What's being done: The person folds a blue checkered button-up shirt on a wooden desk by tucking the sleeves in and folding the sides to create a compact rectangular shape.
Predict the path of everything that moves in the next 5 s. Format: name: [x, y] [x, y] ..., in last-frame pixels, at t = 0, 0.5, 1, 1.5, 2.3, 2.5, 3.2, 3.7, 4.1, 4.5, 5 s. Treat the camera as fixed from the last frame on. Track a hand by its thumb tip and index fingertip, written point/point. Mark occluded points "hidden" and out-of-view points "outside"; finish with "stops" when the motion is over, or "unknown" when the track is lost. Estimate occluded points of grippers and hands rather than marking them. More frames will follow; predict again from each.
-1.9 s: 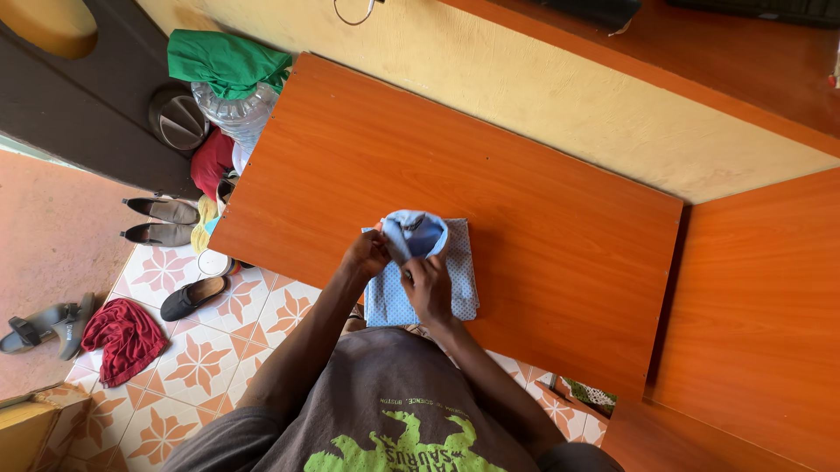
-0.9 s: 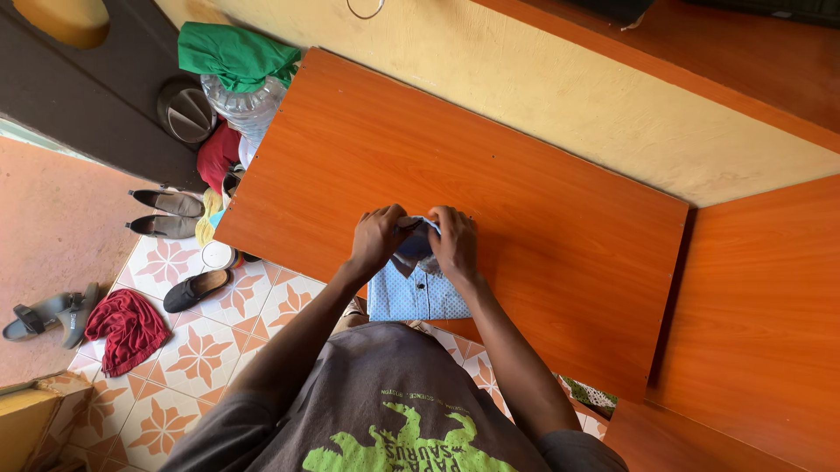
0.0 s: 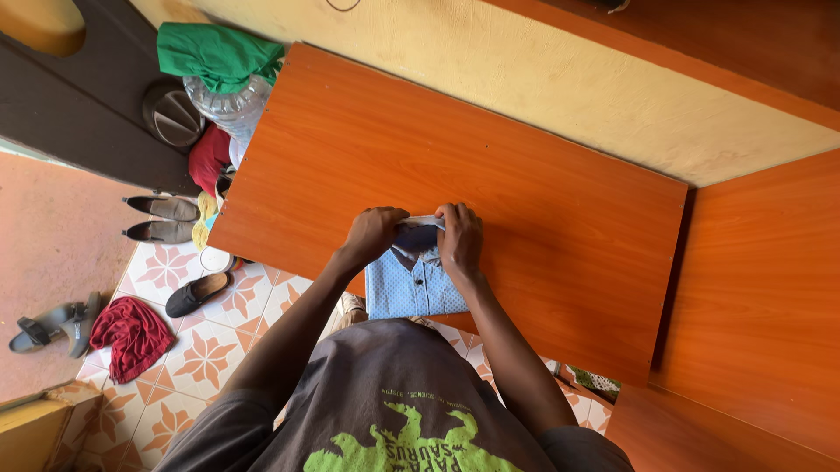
left hand: [401, 225]/[407, 217] [396, 225]/[397, 215] [398, 227]/[391, 221] [370, 205]/[367, 197] [366, 219]/[362, 224] [367, 208]/[364, 216] [368, 221]/[359, 225] [375, 207]/[370, 218] [378, 218]/[382, 225] [366, 210]/[369, 216] [377, 204]/[381, 191]
right hand: [441, 221]/[440, 213] [437, 231]/[435, 218] [437, 235]/[437, 215] [459, 212]/[466, 202] [462, 214]/[466, 219] [460, 221]/[465, 229] [455, 239]/[470, 230] [405, 224]/[404, 215] [397, 232]/[398, 220] [399, 235]/[398, 228] [392, 245]/[406, 234]

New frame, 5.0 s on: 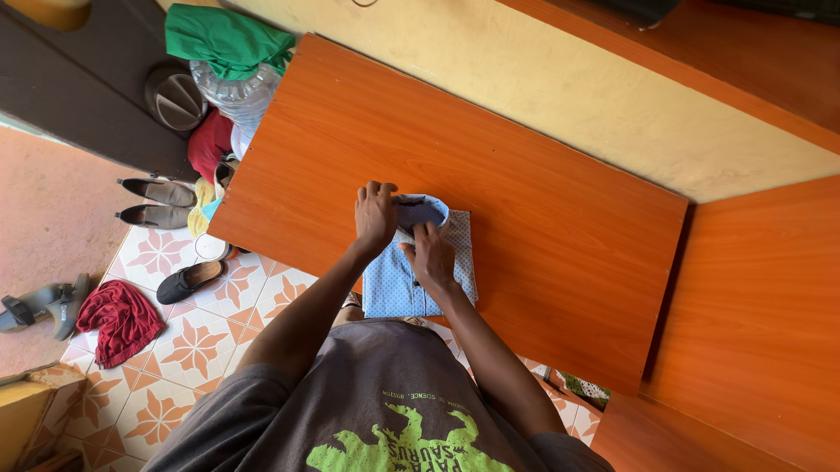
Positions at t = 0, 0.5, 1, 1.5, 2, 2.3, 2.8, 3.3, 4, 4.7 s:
light blue checkered button-up shirt: [416, 262] [419, 267] [419, 249] [427, 247] [471, 255] stops
left hand: [388, 204]/[392, 191] [421, 269]/[418, 233] [406, 248]/[389, 216] [412, 265]/[410, 249] [654, 180]/[678, 156] outside outside outside outside [570, 184]/[576, 144]
right hand: [401, 246]/[416, 236] [418, 267]/[444, 240] [434, 265]/[458, 239] [448, 284]/[464, 258] [623, 206]/[647, 182] outside outside outside outside [585, 177]/[622, 146]

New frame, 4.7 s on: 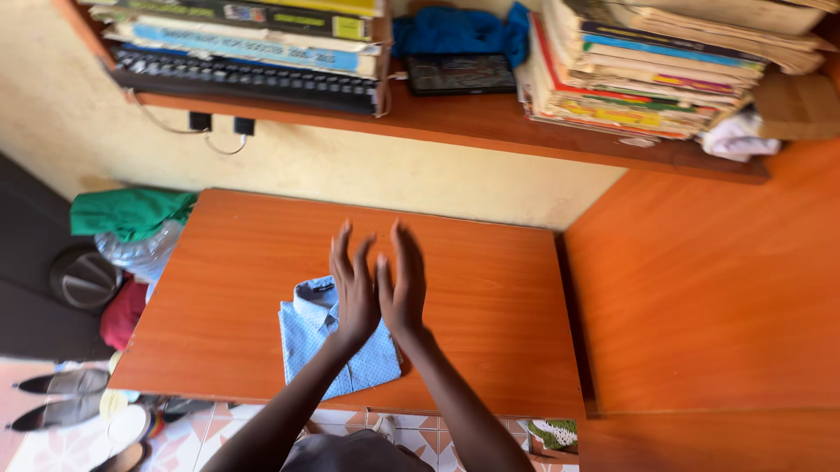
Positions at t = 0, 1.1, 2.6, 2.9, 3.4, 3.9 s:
left hand: [383, 266]/[369, 237] [322, 372]/[300, 346] [346, 323]/[345, 302] [353, 323]/[348, 314] [350, 325]/[348, 317] [350, 321]/[348, 305]
right hand: [383, 259]/[398, 230] [360, 361]/[377, 333] [353, 318]/[350, 310] [362, 314]/[354, 301] [370, 308]/[368, 310] [367, 308]/[360, 296]

